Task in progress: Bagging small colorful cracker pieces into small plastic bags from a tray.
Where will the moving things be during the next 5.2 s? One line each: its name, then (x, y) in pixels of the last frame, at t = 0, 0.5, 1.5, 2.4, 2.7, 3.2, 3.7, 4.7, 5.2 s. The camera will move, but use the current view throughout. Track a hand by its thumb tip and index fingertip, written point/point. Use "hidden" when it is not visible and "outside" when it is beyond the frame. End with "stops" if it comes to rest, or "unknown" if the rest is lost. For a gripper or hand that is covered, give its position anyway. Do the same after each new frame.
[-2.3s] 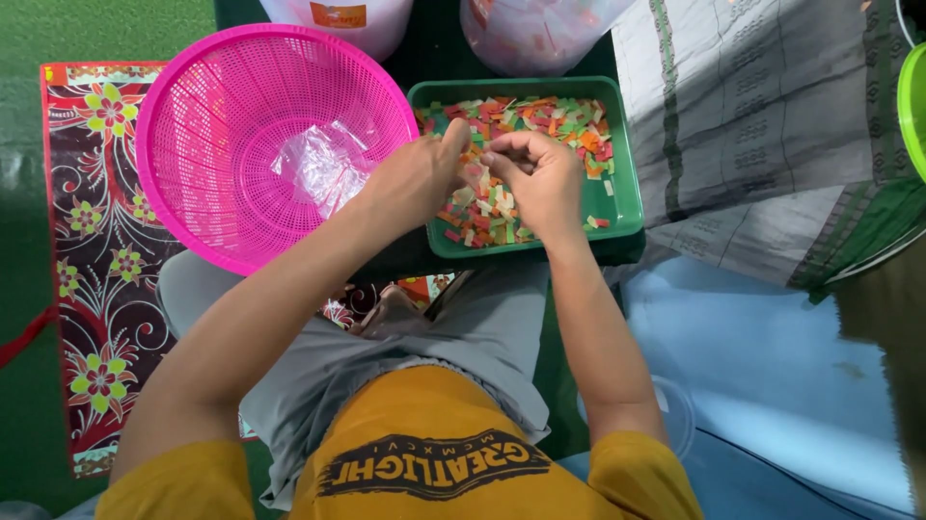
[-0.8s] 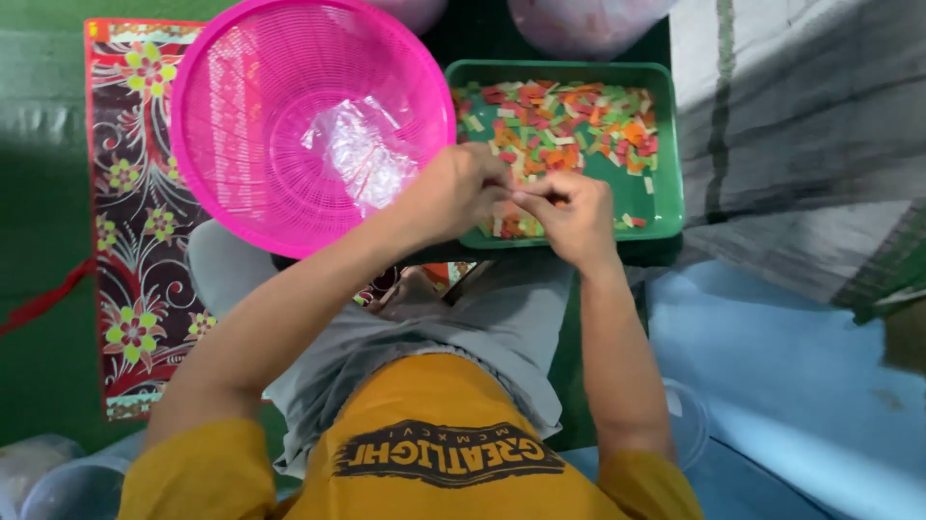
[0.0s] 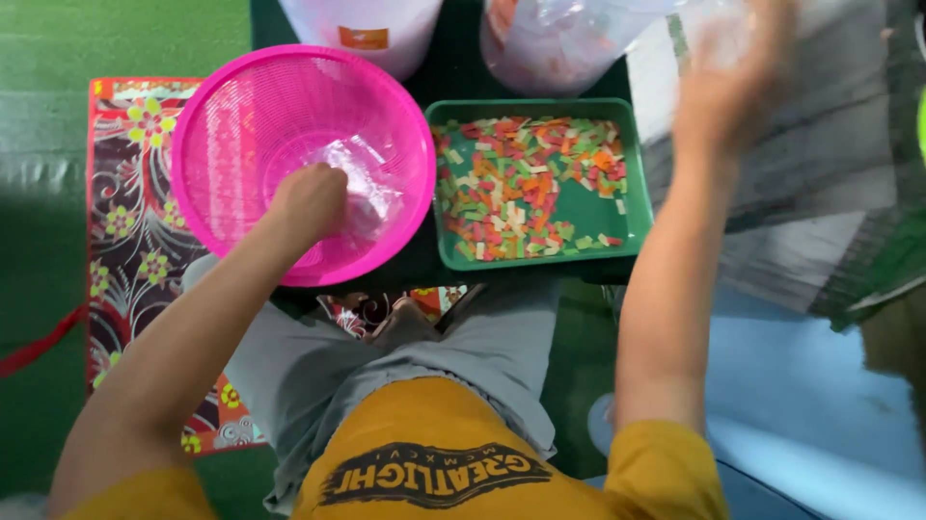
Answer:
small clear plastic zip bag: hidden (331, 189) (426, 284) (446, 250) (450, 219) (482, 204) (477, 208) (470, 249) (765, 175)
pinch of colorful cracker pieces: hidden hidden hidden hidden (505, 209) (506, 186) (479, 204) (470, 251) (747, 158)
left hand: (327, 198)/(329, 204) (317, 193)/(317, 187) (432, 320)/(428, 316) (433, 266)/(432, 261) (453, 223)/(448, 224) (470, 217)/(465, 201) (468, 218)/(460, 198) (474, 248)/(467, 250) (321, 199)/(326, 206)
right hand: (725, 24)/outside (801, 27)/(792, 31) (436, 299)/(437, 305) (495, 230)/(518, 205) (499, 219)/(504, 211) (507, 193)/(511, 183) (475, 194)/(494, 185) (473, 246)/(478, 245) (771, 198)/(779, 198)

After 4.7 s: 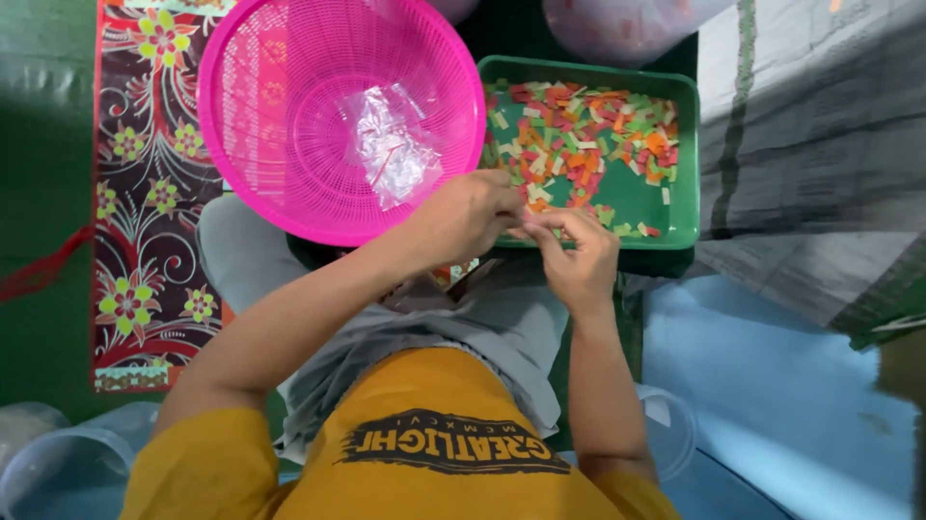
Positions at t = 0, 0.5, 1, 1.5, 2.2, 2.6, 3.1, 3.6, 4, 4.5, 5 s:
small clear plastic zip bag: (518, 225) (880, 191) hidden hidden hidden hidden hidden hidden hidden hidden hidden
small clear plastic zip bag: hidden hidden hidden (445, 264) (424, 326) (411, 325) (405, 337) (412, 300) (451, 282) (470, 292) (505, 162)
pinch of colorful cracker pieces: (518, 228) (863, 169) hidden hidden hidden hidden hidden hidden hidden hidden hidden
left hand: (521, 225)/(514, 226) (358, 149)/(362, 157) (357, 148)/(361, 157) (434, 267)/(438, 254) (406, 332)/(418, 323) (358, 340)/(366, 347) (401, 349)/(402, 347) (423, 334)/(419, 337) (441, 296)/(434, 305) (435, 305)/(452, 299) (487, 171)/(486, 170)
right hand: (523, 224)/(528, 222) (885, 220)/(886, 219) (578, 110)/(596, 87) (460, 281)/(500, 201) (450, 318)/(460, 315) (450, 332)/(454, 320) (431, 338)/(433, 333) (421, 330)/(424, 331) (461, 306)/(462, 309) (476, 303)/(485, 297) (517, 198)/(539, 163)

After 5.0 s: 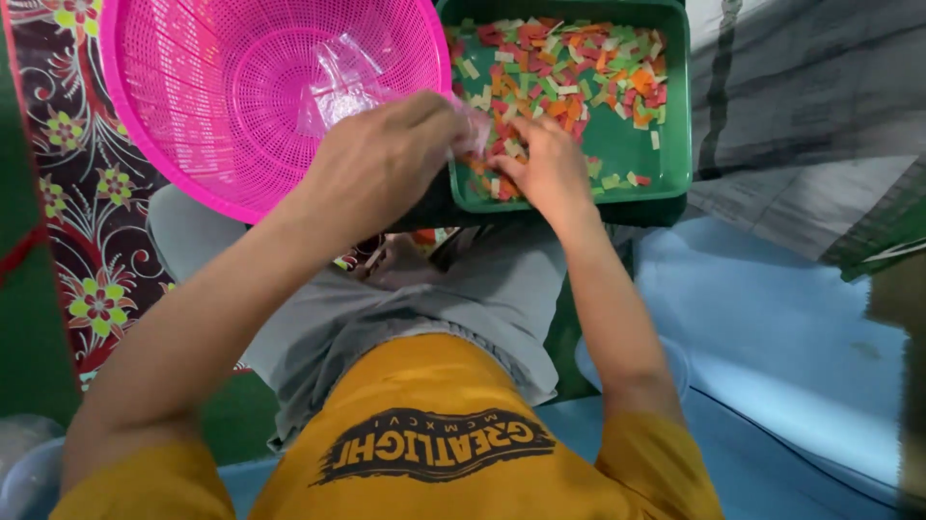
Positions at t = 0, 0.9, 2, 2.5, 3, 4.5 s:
small clear plastic zip bag: (472, 129) (495, 144) (493, 140) (500, 140) (501, 141) hidden
left hand: (452, 141)/(450, 140) (493, 136)/(495, 106) (495, 143)/(489, 104) (498, 138)/(495, 108) (489, 139)/(505, 104) (340, 113)/(332, 103)
right hand: (493, 164)/(514, 122) (514, 111)/(530, 88) (533, 119)/(541, 113) (516, 127)/(533, 117) (513, 150)/(519, 136) outside

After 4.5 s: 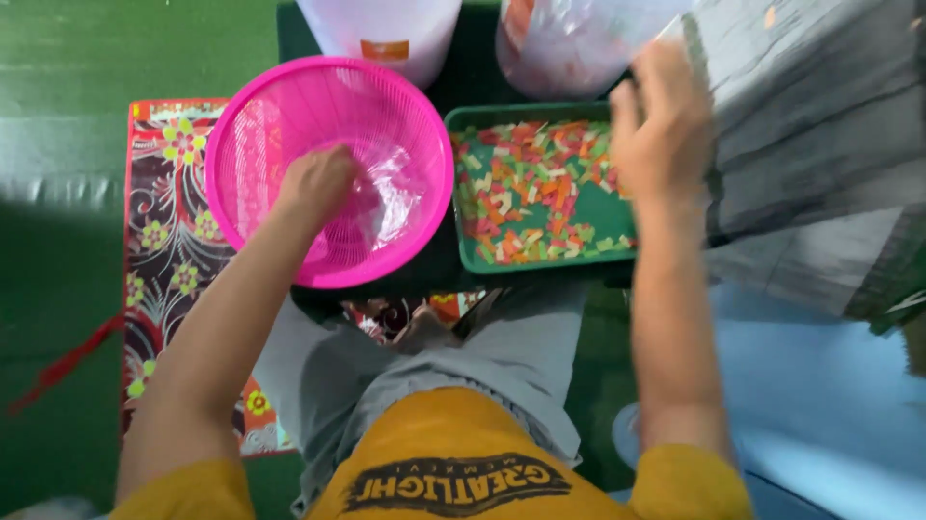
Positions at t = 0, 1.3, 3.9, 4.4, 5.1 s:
small clear plastic zip bag: hidden (445, 286) hidden hidden (482, 314)
left hand: (368, 195)/(363, 188) (447, 321)/(446, 301) (16, 360)/(14, 371) (132, 412)/(121, 429) (477, 338)/(474, 300)
right hand: (625, 83)/(634, 57) (459, 307)/(458, 307) (784, 248)/(782, 242) unknown

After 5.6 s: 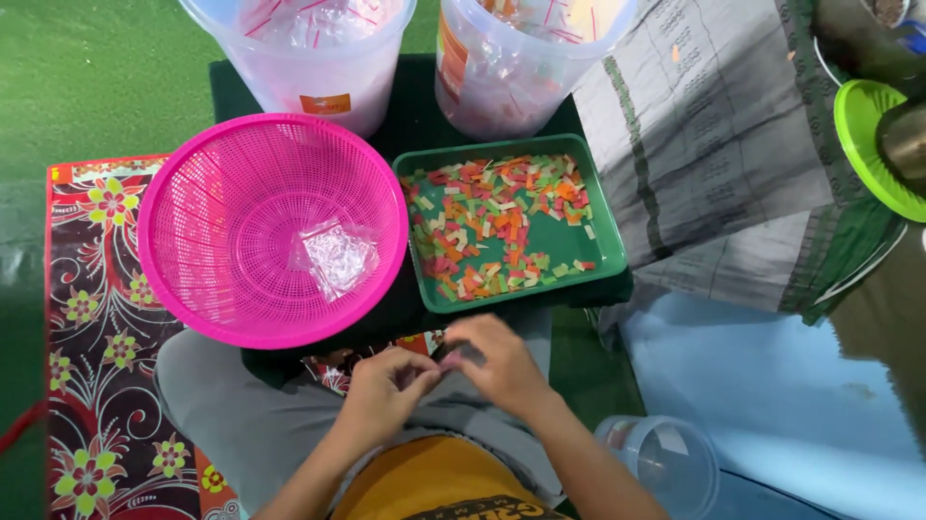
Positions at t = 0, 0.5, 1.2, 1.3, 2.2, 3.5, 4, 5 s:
small clear plastic zip bag: (446, 361) (439, 351) (441, 365) (441, 358) (429, 240) (457, 275) (457, 296) hidden
pinch of colorful cracker pieces: hidden hidden hidden hidden (460, 232) (458, 283) (456, 301) hidden
left hand: (435, 375)/(436, 376) (440, 371)/(432, 379) (422, 395)/(432, 386) (424, 372)/(436, 363) (418, 244)/(422, 244) (448, 261)/(447, 253) (453, 290)/(454, 285) (395, 412)/(419, 390)
right hand: (443, 363)/(448, 351) (440, 364)/(440, 365) (450, 366)/(451, 363) (454, 328)/(454, 322) (462, 230)/(463, 240) (466, 261)/(465, 250) (457, 291)/(459, 285) (494, 191)/(506, 173)

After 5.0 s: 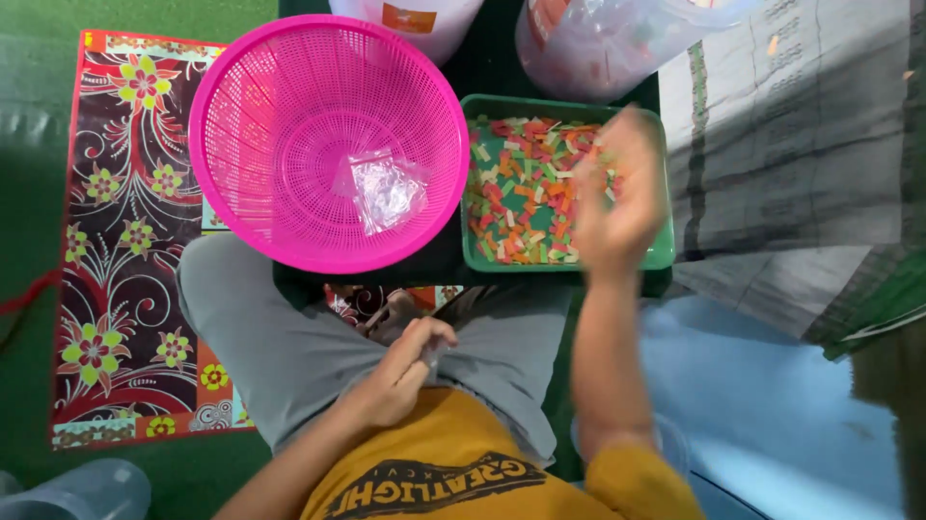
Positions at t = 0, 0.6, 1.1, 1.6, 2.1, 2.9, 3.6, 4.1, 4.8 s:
small clear plastic zip bag: (435, 351) (460, 341) (430, 340) (443, 333) (425, 325) (453, 359) (480, 220) (482, 216) (494, 219)
pinch of orange cracker pieces: hidden hidden hidden hidden hidden hidden (499, 211) (524, 198) (494, 213)
left hand: (426, 363)/(453, 347) (462, 354)/(461, 324) (430, 353)/(427, 337) (425, 336)/(428, 331) (431, 346)/(428, 342) (427, 372)/(439, 363) (471, 216)/(476, 213) (475, 209)/(472, 215) (489, 209)/(482, 194)
right hand: (592, 161)/(614, 145) (467, 345)/(467, 324) (444, 347)/(442, 316) (457, 329)/(465, 314) (426, 347)/(437, 336) (463, 351)/(460, 352) (494, 215)/(490, 216) (529, 200)/(529, 197) (493, 231)/(515, 210)

